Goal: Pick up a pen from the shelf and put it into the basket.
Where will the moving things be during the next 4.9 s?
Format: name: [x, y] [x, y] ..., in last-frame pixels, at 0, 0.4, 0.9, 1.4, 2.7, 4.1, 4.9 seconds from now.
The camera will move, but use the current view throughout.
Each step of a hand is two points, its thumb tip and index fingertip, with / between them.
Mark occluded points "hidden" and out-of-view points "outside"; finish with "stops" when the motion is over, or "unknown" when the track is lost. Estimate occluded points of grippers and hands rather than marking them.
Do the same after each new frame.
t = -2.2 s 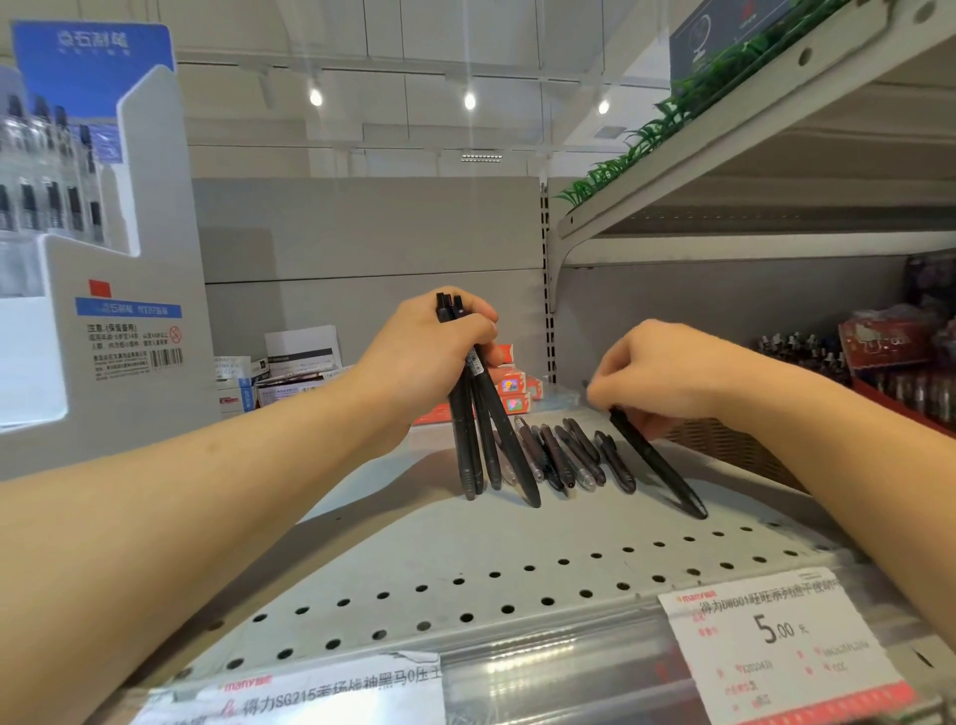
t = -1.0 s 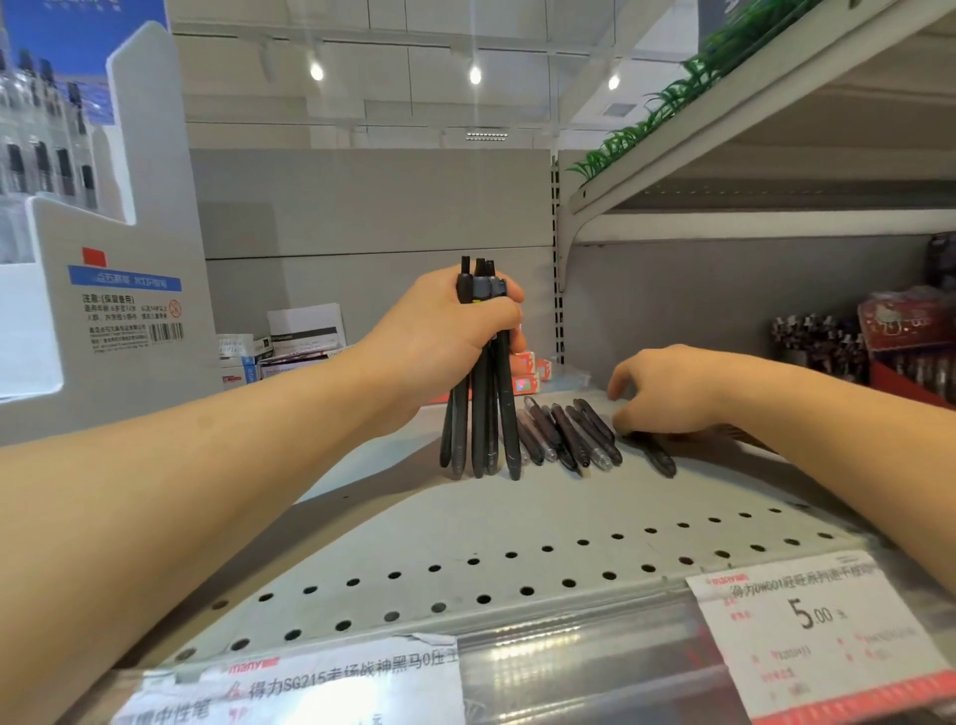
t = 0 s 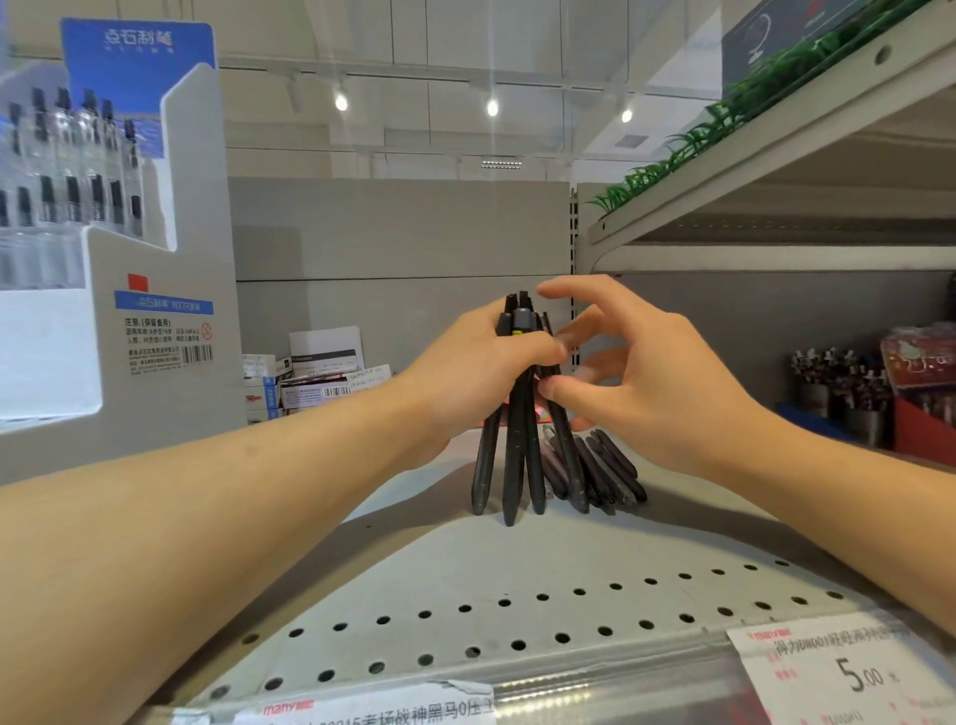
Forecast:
bunch of black pens: [518, 419] [522, 416] [522, 412] [499, 413] [507, 412] [797, 301] [806, 450]
black pen: [615, 456] [615, 456] [624, 459] [572, 339] hidden hidden hidden
black pen: hidden hidden hidden [620, 472] [615, 415] hidden hidden
left hand: [564, 344]/[567, 341] [561, 346]/[557, 347] [563, 344]/[556, 347] [529, 350]/[532, 339] [542, 341]/[537, 317] [729, 222]/[727, 196] [811, 500]/[758, 481]
right hand: [539, 383]/[530, 286] [625, 407]/[605, 396] [600, 451]/[606, 449] [567, 374]/[561, 348] [599, 402]/[594, 378] [661, 345]/[674, 332] [830, 482]/[807, 474]

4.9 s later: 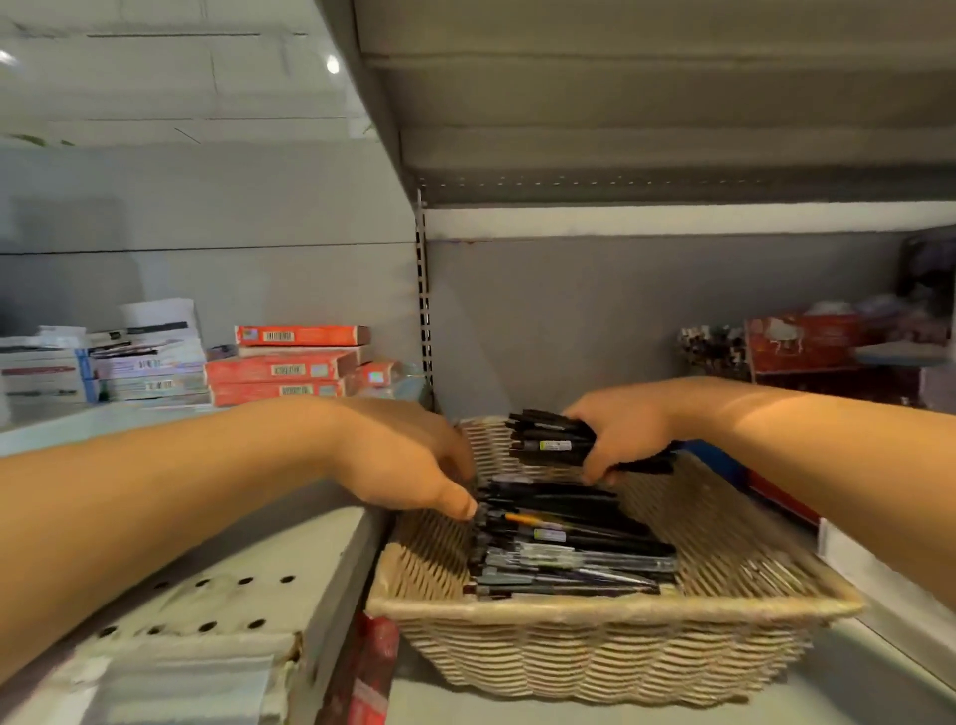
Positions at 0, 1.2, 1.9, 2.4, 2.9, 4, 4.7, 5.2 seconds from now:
bunch of black pens: [568, 442] [501, 508] hidden hidden hidden hidden hidden hidden
bunch of black and clear pens: hidden hidden [123, 444] [141, 455] [161, 435] [139, 378] [118, 390] [128, 392]
clear pen: hidden hidden [246, 462] [246, 462] [246, 462] [252, 470] [84, 357] [112, 395]
left hand: [481, 503]/[475, 476] [216, 410]/[206, 417] [148, 402]/[151, 413] [168, 419]/[170, 429] [194, 422]/[164, 429] [173, 343]/[174, 333] [126, 282]/[176, 305] [147, 315]/[157, 268]
right hand: [588, 480]/[570, 470] [307, 392]/[309, 383] [231, 408]/[275, 403] [264, 393]/[298, 401] [264, 406]/[294, 414] [265, 432]/[281, 440] [131, 324]/[128, 298] [257, 411]/[277, 406]

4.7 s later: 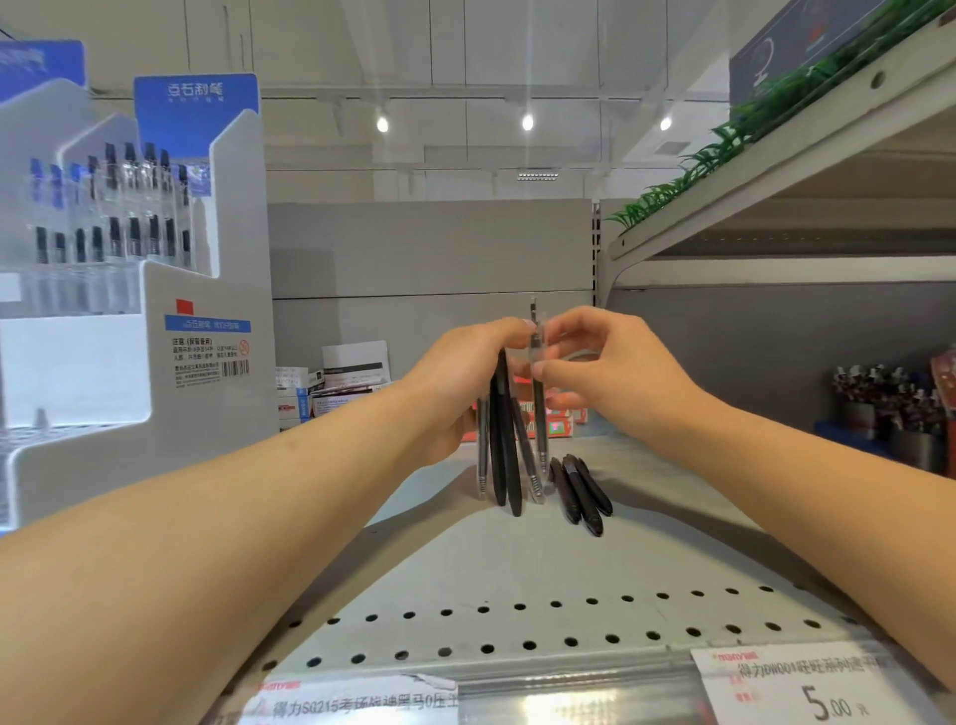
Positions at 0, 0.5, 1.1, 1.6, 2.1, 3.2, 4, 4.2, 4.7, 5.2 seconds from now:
bunch of black and clear pens: [503, 426] [501, 428] [500, 426] [505, 425] [508, 427] [507, 423] [497, 426] [525, 413] [553, 375] [789, 436]
clear pen: [538, 396] [534, 430] [528, 438] [531, 447] hidden hidden hidden hidden hidden hidden
black pen: [593, 486] [593, 486] [551, 385] [537, 427] hidden hidden hidden hidden hidden hidden
black pen: [583, 496] [583, 496] [583, 496] [583, 496] [617, 476] hidden hidden hidden hidden hidden
black pen: [565, 490] [565, 490] [565, 490] [565, 490] [565, 490] [572, 495] [531, 449] hidden hidden hidden
left hand: [535, 331]/[546, 350] [540, 359]/[522, 318] [530, 362]/[530, 355] [546, 368]/[525, 328] [545, 360]/[527, 312] [538, 359]/[530, 328] [523, 363]/[516, 328] [553, 347]/[533, 307] [555, 257]/[524, 259] [847, 427]/[809, 395]
right hand: [530, 367]/[533, 345] [580, 445]/[579, 441] [549, 384]/[544, 356] [543, 390]/[530, 399] [565, 447]/[573, 440] [540, 479]/[533, 463] [500, 430]/[476, 407] [485, 442]/[467, 413] [521, 413]/[538, 411] [879, 490]/[851, 453]

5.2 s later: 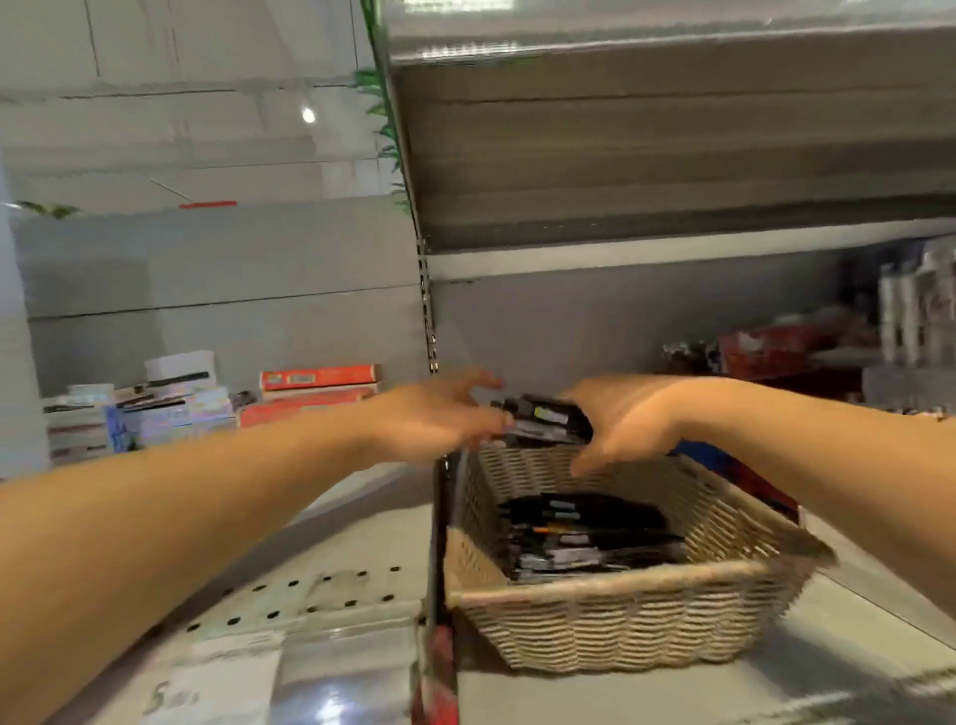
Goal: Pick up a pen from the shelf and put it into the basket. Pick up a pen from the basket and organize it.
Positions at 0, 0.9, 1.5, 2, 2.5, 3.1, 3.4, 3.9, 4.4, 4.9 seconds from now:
bunch of black and clear pens: [550, 422] [580, 510] hidden hidden hidden hidden hidden hidden hidden hidden
bunch of black pens: hidden hidden [581, 501] [614, 448] [611, 455] [616, 466] [626, 469] [619, 460] [620, 470] [621, 469]
pen with orange clip: [583, 534] [583, 534] [583, 534] [583, 534] [583, 534] [601, 530] [610, 502] [605, 461] [589, 486] [606, 491]
left hand: [515, 417]/[514, 386] [559, 482]/[559, 465] [556, 497]/[560, 490] [589, 424]/[592, 399] [586, 515]/[579, 512] [569, 522]/[568, 507] [590, 473]/[588, 464] [575, 431]/[586, 403] [549, 495]/[547, 494] [562, 457]/[563, 462]
right hand: [563, 473]/[565, 438] [570, 425]/[570, 421] [594, 500]/[559, 475] [584, 450]/[600, 472] [580, 440]/[575, 442] [578, 455]/[565, 454] [600, 467]/[596, 473] [584, 467]/[586, 465] [578, 465]/[567, 466] [588, 459]/[576, 470]

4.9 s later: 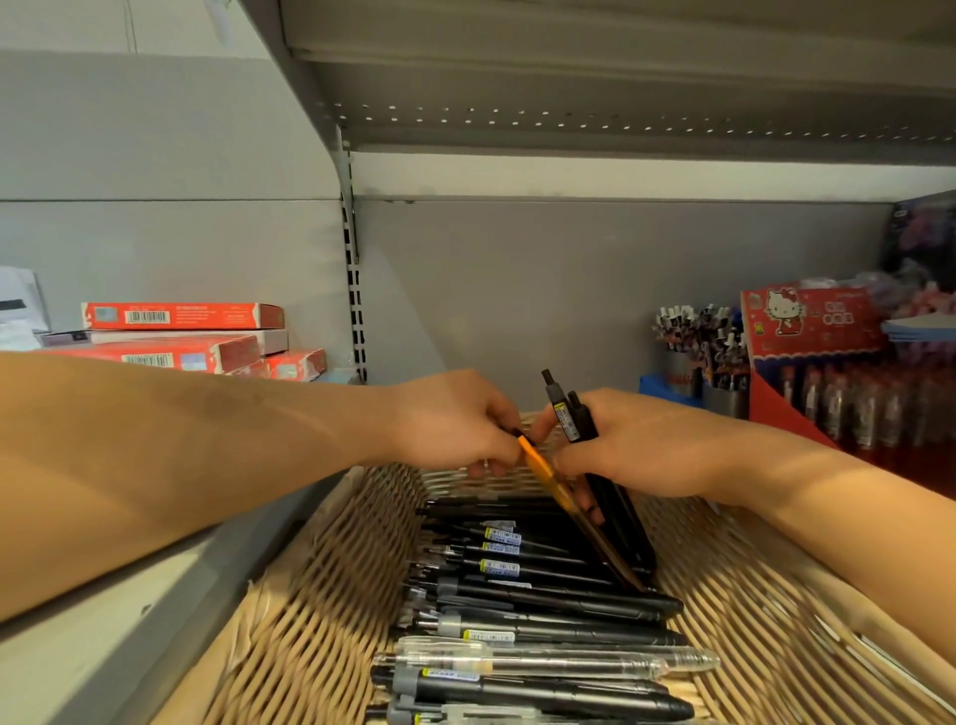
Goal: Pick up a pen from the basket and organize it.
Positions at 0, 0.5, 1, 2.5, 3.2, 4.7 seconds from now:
bunch of black pens: [600, 478] [604, 479] [620, 476] [592, 478] [594, 489] [595, 488]
pen with orange clip: [575, 508] [580, 501] [591, 508] [561, 441] [557, 438] [556, 427]
left hand: [514, 453]/[516, 459] [534, 451]/[561, 411] [565, 446]/[571, 388] [504, 507]/[519, 494] [515, 507]/[501, 519] [537, 473]/[526, 465]
right hand: [552, 459]/[532, 475] [537, 454]/[547, 467] [575, 470]/[550, 476] [543, 488]/[553, 497] [547, 490]/[540, 479] [545, 500]/[540, 481]

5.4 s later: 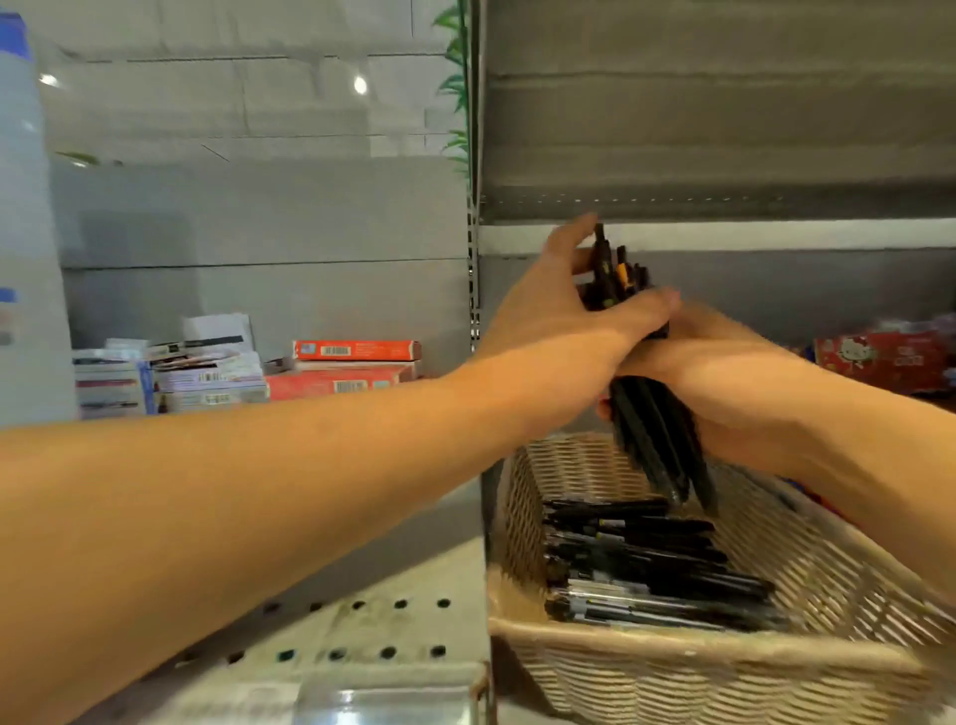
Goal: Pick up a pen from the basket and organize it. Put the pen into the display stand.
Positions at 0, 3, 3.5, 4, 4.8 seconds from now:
bunch of black pens: [645, 374] hidden hidden outside outside
pen with orange clip: [624, 284] hidden hidden outside outside

